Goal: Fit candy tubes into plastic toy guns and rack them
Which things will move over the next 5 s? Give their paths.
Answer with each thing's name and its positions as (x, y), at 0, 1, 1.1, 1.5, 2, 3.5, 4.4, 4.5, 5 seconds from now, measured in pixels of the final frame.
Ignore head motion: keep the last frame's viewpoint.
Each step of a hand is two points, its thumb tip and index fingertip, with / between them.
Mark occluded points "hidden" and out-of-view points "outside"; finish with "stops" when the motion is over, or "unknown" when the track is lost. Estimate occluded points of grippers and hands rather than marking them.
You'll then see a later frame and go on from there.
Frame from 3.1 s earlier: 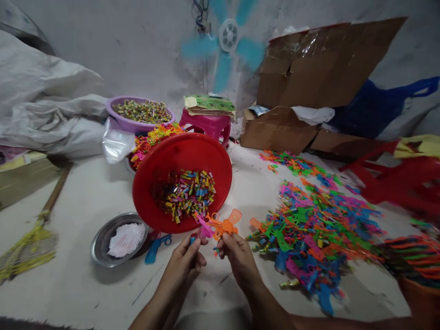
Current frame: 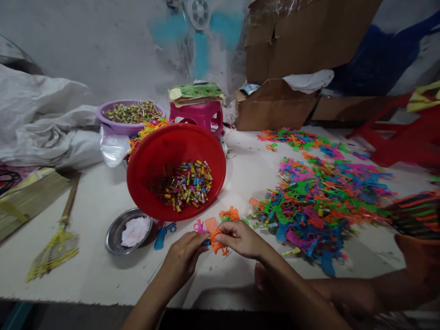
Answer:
pink toy gun: (200, 227) (194, 238) (195, 237) (202, 234) (205, 234) (205, 233) (217, 229) stops
handful of candy tubes: hidden hidden hidden (168, 200) (190, 239) (182, 237) (199, 241) (200, 242) (201, 250)
left hand: (205, 247)/(212, 234) (175, 208)/(175, 206) (176, 203)/(172, 205) (169, 208)/(171, 201) (197, 234)/(199, 226) (190, 234)/(189, 233) (208, 240)/(208, 234) (209, 240)/(209, 235) (213, 247)/(215, 238)
right hand: (216, 237)/(218, 243) (200, 240)/(202, 224) (197, 243)/(199, 226) (208, 233)/(205, 221) (212, 211)/(211, 210) (204, 229)/(210, 227) (215, 219)/(221, 228) (215, 220)/(221, 229) (209, 224)/(215, 236)

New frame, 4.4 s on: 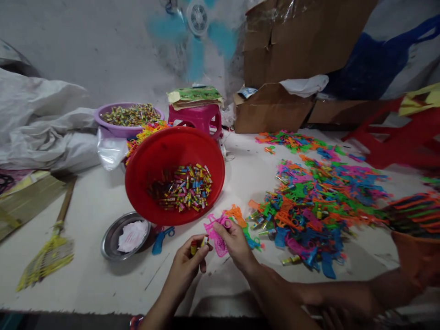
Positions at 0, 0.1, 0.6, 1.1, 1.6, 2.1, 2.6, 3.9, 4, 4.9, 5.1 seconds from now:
orange toy gun: (235, 214) (235, 214) (235, 214) (235, 214) (235, 214) (235, 214) (235, 214) (228, 212) (227, 211) (211, 252) (218, 242)
green toy gun: (246, 234) (246, 234) (246, 234) (243, 227) (239, 219) (223, 236) (217, 232) hidden hidden hidden hidden
handful of candy tubes: (198, 246) (200, 246) (201, 255) (189, 229) (205, 239) (192, 231) (203, 240) hidden hidden hidden hidden
small bunch of candy tubes: hidden hidden hidden hidden hidden hidden hidden hidden (186, 198) (194, 244) (194, 248)
left hand: (208, 245)/(207, 238) (209, 244)/(209, 239) (213, 252)/(215, 242) (196, 229)/(194, 229) (208, 240)/(211, 235) (201, 231)/(199, 227) (209, 241)/(207, 230) unknown
right hand: (215, 223)/(221, 232) (214, 224)/(220, 232) (208, 228)/(214, 240) (245, 229)/(250, 226) (243, 223)/(240, 209) (225, 239)/(224, 241) (217, 229)/(220, 238) (234, 220)/(235, 219) (230, 216)/(234, 214) (211, 244)/(209, 248) (219, 232)/(221, 240)

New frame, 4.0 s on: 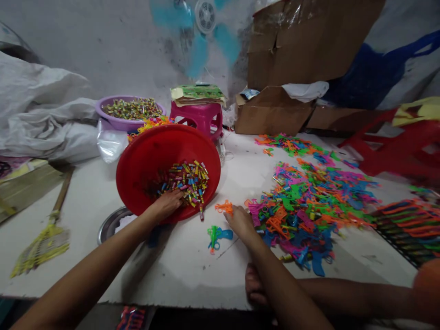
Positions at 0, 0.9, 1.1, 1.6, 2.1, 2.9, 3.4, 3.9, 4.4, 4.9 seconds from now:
orange toy gun: (225, 208) (209, 243) (216, 235) (211, 236) (216, 235) hidden hidden hidden hidden hidden
blue toy gun: (223, 235) hidden hidden hidden hidden (211, 238) (203, 252) (214, 240) (215, 241) (233, 227)
small bunch of candy tubes: (184, 194) (191, 238) (191, 242) (196, 248) (200, 254) (192, 243) (196, 242) (201, 241) (200, 242) (219, 232)
left hand: (183, 200)/(182, 205) (201, 238)/(198, 246) (201, 241)/(201, 234) (206, 248)/(206, 235) (210, 258)/(211, 243) (200, 240)/(199, 239) (195, 225)/(200, 229) (207, 242)/(210, 243) (204, 238)/(207, 254) (208, 231)/(216, 234)
right hand: (227, 213)/(231, 212) (208, 238)/(206, 242) (216, 227)/(217, 235) (213, 230)/(214, 236) (210, 233)/(211, 241) (220, 243)/(215, 236) (201, 245)/(199, 241) (212, 226)/(214, 226) (214, 226)/(215, 227) (234, 215)/(237, 213)

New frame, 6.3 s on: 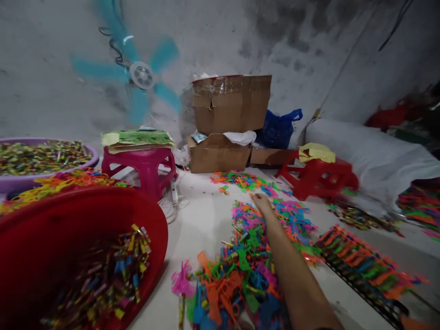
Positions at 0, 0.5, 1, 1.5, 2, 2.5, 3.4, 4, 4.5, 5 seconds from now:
right hand: (252, 195)/(253, 195) (243, 201)/(252, 197) (211, 227)/(205, 214) (207, 271)/(190, 253) (259, 326)/(236, 304) outside (165, 251)/(163, 239) outside (260, 297)/(255, 286) (192, 311)/(198, 314)

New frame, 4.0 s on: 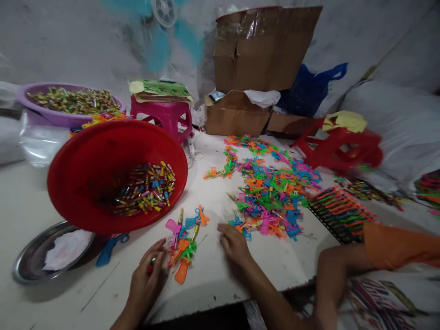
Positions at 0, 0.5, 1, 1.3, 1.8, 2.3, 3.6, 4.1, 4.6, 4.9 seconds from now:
small bunch of candy tubes: (152, 265) (144, 268) (136, 271) (143, 254) (153, 238) (147, 245) (159, 260) (172, 242) (176, 258) (147, 255)
pink toy gun with candy tube: (175, 228) (175, 228) (175, 228) (175, 228) (170, 219) (221, 202) hidden hidden hidden hidden
blue toy gun with candy tube: (195, 221) (195, 221) (197, 227) (220, 217) hidden hidden hidden hidden hidden hidden
orange toy gun: (182, 270) (182, 270) (182, 270) (182, 270) (182, 270) (182, 270) (186, 247) (186, 242) (192, 244) (249, 212)
left hand: (164, 254)/(167, 249) (159, 252)/(160, 251) (154, 257)/(158, 252) (159, 244)/(160, 242) (165, 238)/(161, 241) (165, 240)/(163, 238) (162, 240)/(166, 239) (172, 247)/(174, 241) (180, 262)/(187, 268) (159, 254)/(154, 237)
right hand: (223, 235)/(214, 228) (252, 208)/(249, 204) (204, 214)/(207, 216) (230, 205)/(230, 206) (190, 238)/(187, 226) (219, 212)/(221, 199) (180, 239)/(179, 245) (181, 235)/(180, 240) (180, 241)/(182, 251) (243, 204)/(247, 206)

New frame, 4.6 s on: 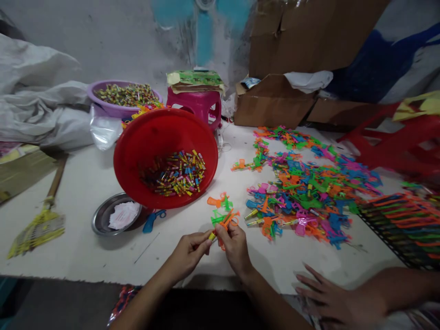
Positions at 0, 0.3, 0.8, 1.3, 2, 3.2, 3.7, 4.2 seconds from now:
small bunch of candy tubes: (210, 237) (183, 231) hidden hidden (206, 223) hidden hidden hidden
orange toy gun: (226, 227) (285, 207) hidden hidden hidden hidden hidden hidden
orange toy gun with green trigger: (218, 202) (218, 202) (212, 213) (225, 215) (220, 219) hidden hidden hidden
left hand: (215, 242)/(220, 249) (194, 232)/(188, 217) (200, 232)/(196, 217) (215, 222)/(213, 219) (208, 226)/(208, 222) unknown
right hand: (214, 224)/(215, 233) (278, 198)/(282, 201) (209, 215)/(214, 216) (222, 208)/(221, 215) (215, 213)/(218, 220) (275, 159)/(274, 158) (304, 124)/(312, 128) (267, 135)/(271, 132)

